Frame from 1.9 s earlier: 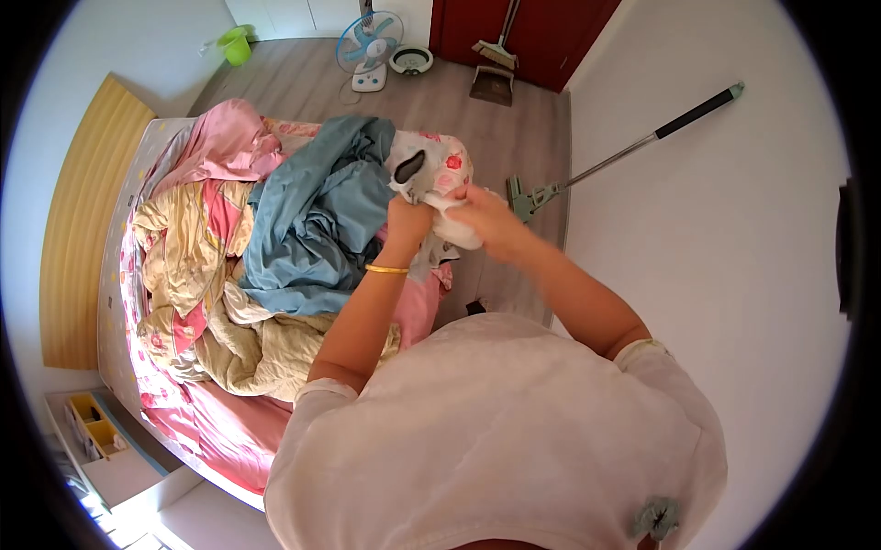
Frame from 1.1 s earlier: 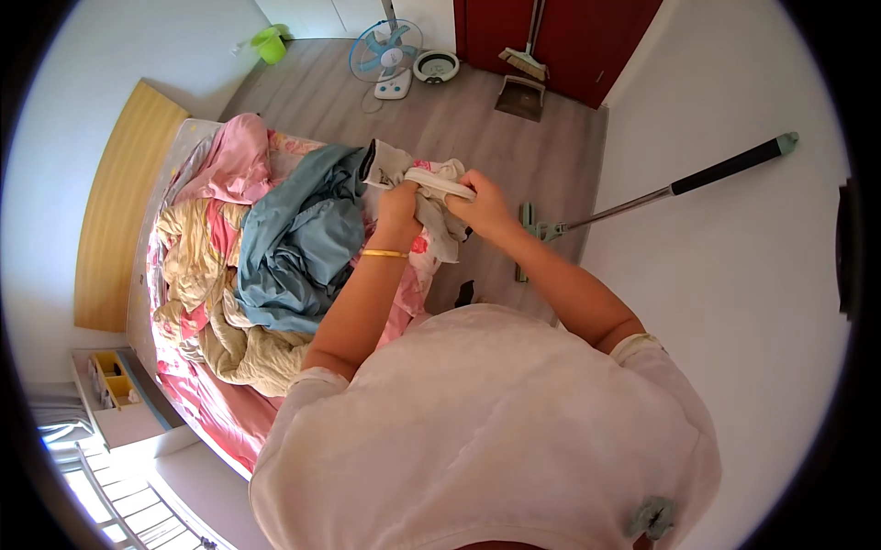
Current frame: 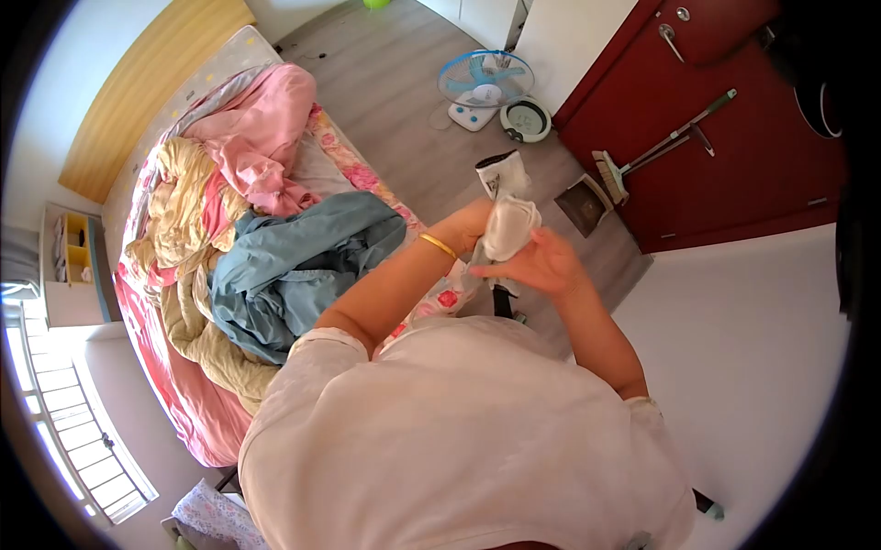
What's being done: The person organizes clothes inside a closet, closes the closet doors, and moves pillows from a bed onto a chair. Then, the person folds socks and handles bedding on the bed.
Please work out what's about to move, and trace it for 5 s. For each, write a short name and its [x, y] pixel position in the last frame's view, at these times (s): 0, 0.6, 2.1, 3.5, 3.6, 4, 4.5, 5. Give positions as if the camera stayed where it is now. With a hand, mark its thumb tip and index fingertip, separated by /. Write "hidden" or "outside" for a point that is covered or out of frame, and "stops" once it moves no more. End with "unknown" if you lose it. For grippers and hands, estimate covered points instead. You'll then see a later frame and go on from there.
bunch of gray and white socks: [505, 209] [540, 100] [288, 34] [246, 44] [245, 50] [256, 48] [262, 31] [272, 25]
left hand: [510, 200]/[523, 203] [541, 95]/[534, 90] [259, 69]/[259, 64] [237, 50]/[238, 51] [235, 58]/[235, 58] [253, 54]/[249, 56] [258, 29]/[256, 30] [267, 13]/[264, 15]
right hand: [536, 225]/[500, 209] [572, 92]/[547, 93] outside/[310, 1] [244, 33]/[243, 37] [249, 38]/[248, 42] [256, 38]/[254, 42] [261, 28]/[261, 30] [269, 26]/[268, 28]

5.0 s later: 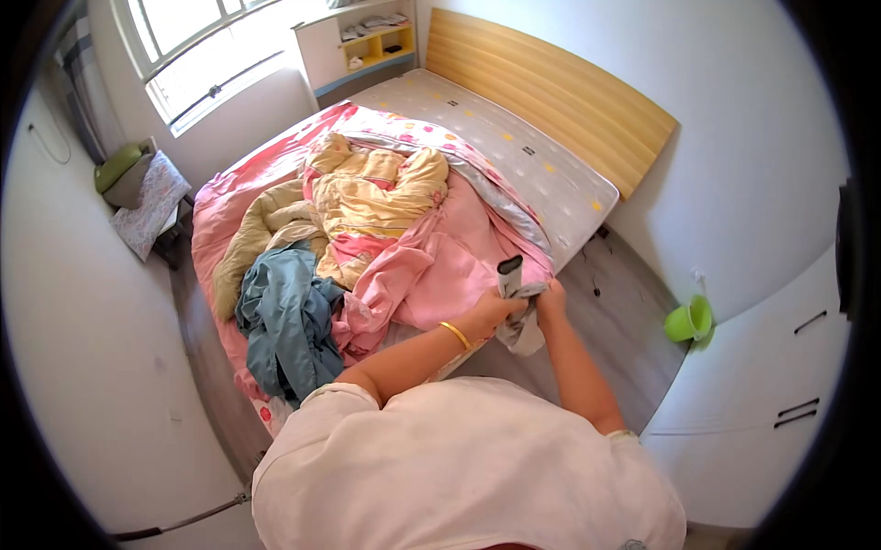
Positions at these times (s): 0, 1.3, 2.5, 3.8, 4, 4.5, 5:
bunch of gray and white socks: [520, 302] [503, 304] [519, 305] [519, 317] [519, 314] [508, 322] [517, 310]
left hand: [520, 303]/[522, 295] [492, 276]/[494, 279] [496, 272]/[501, 256] [509, 291]/[513, 290] [507, 282]/[513, 282] [495, 289]/[498, 281] [512, 319]/[513, 311]
right hand: [536, 286]/[534, 286] [524, 311]/[521, 325] [528, 286]/[527, 281] [535, 299]/[533, 300] [531, 309]/[531, 308] [516, 310]/[509, 309] [531, 310]/[531, 311]

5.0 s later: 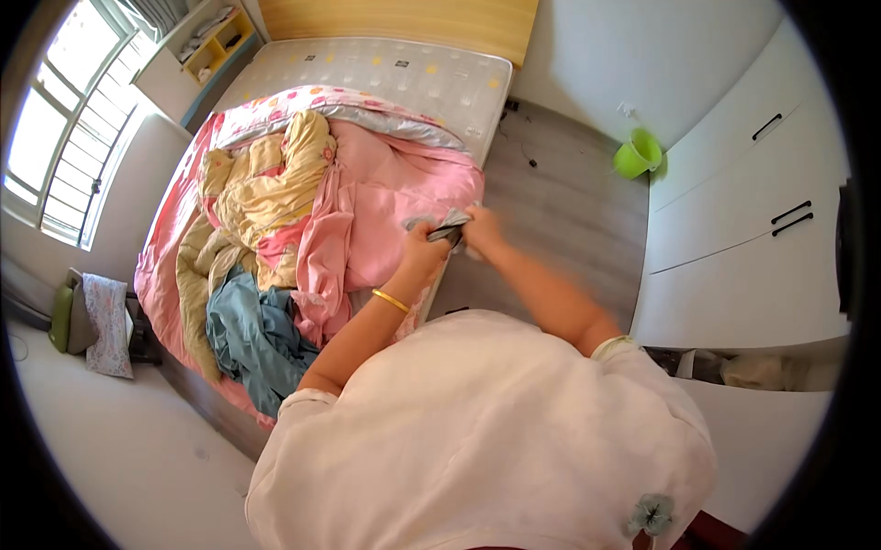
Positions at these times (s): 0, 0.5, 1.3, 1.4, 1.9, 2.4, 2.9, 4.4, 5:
bunch of gray and white socks: [446, 228] [440, 235] [461, 234] [469, 240] [456, 238] [463, 238] [474, 260] [368, 296] [368, 310]
left hand: [445, 240]/[442, 232] [426, 229]/[427, 220] [465, 234]/[464, 228] [472, 242]/[471, 233] [446, 225]/[455, 222] [451, 226]/[460, 225] [475, 271]/[480, 260] [348, 285]/[360, 279] [332, 290]/[333, 289]
right hand: [461, 221]/[462, 221] [441, 237]/[452, 240] [479, 226]/[480, 223] [483, 227]/[482, 224] [467, 260]/[468, 259] [474, 261]/[483, 255] [483, 258]/[478, 253] [384, 295]/[370, 286] [386, 305]/[367, 299]

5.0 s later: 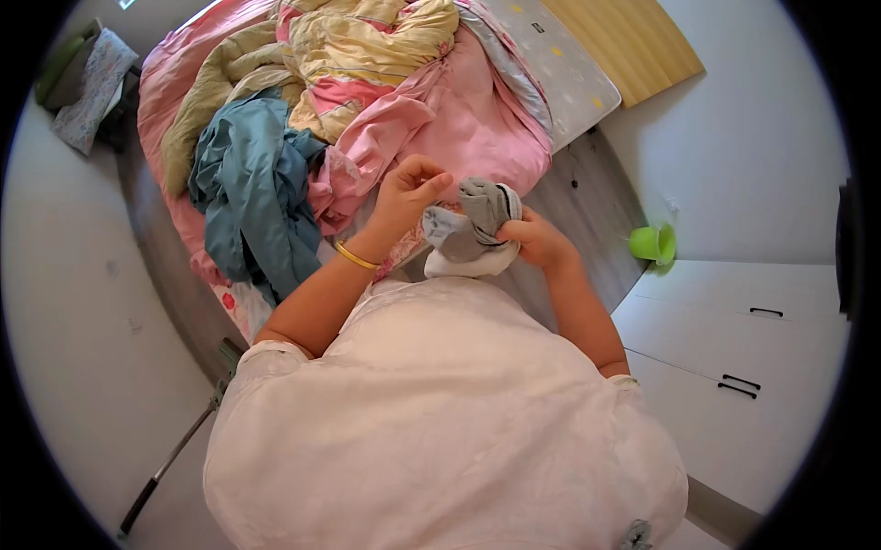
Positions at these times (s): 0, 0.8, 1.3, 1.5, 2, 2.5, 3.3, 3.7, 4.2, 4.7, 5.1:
bunch of gray and white socks: [472, 224] [430, 343] [295, 434] [211, 440] [139, 432] [70, 343] [35, 202] [41, 122] [63, 81] [92, 85] [107, 89]
left hand: [453, 180]/[451, 180] [409, 326]/[410, 324] [297, 411]/[299, 411] [204, 441]/[205, 441] [149, 457]/[152, 457] [67, 352]/[69, 351] [34, 225]/[35, 226] [49, 135]/[48, 131] [68, 85]/[75, 80] [96, 94]/[96, 90] [112, 97]/[115, 89]
right hand: [500, 232]/[476, 213] [451, 331]/[430, 330] [316, 413]/[301, 416] [228, 400]/[222, 399] [135, 382]/[136, 383] [86, 323]/[95, 319] [45, 180]/[45, 183] [51, 114]/[50, 117] [72, 72]/[73, 70] [99, 73]/[102, 73] [100, 98]/[102, 100]

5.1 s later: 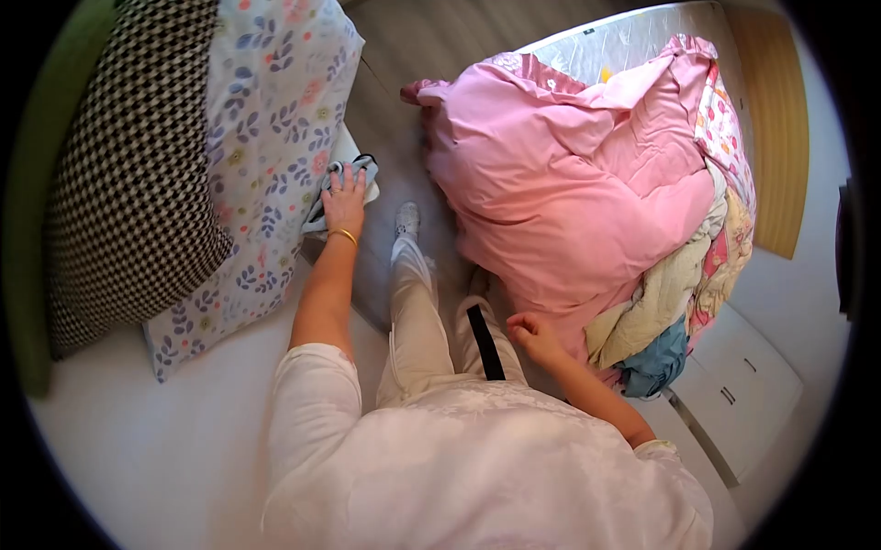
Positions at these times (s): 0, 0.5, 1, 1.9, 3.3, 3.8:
bunch of gray and white socks: [347, 186] [349, 150] [402, 234] hidden hidden hidden
teal bed sheet: [655, 363] [655, 363] [655, 363] [653, 391] [649, 437] [682, 441]
left hand: [355, 194]/[357, 169] [348, 175]/[342, 157] [441, 276]/[446, 238] [646, 374]/[649, 353] [637, 427]/[635, 426] [678, 437]/[676, 435]
right hand: [515, 328]/[510, 322] [528, 328]/[523, 324] [553, 390]/[549, 385] [549, 469]/[547, 466] [608, 449]/[607, 447] [670, 426]/[674, 416]

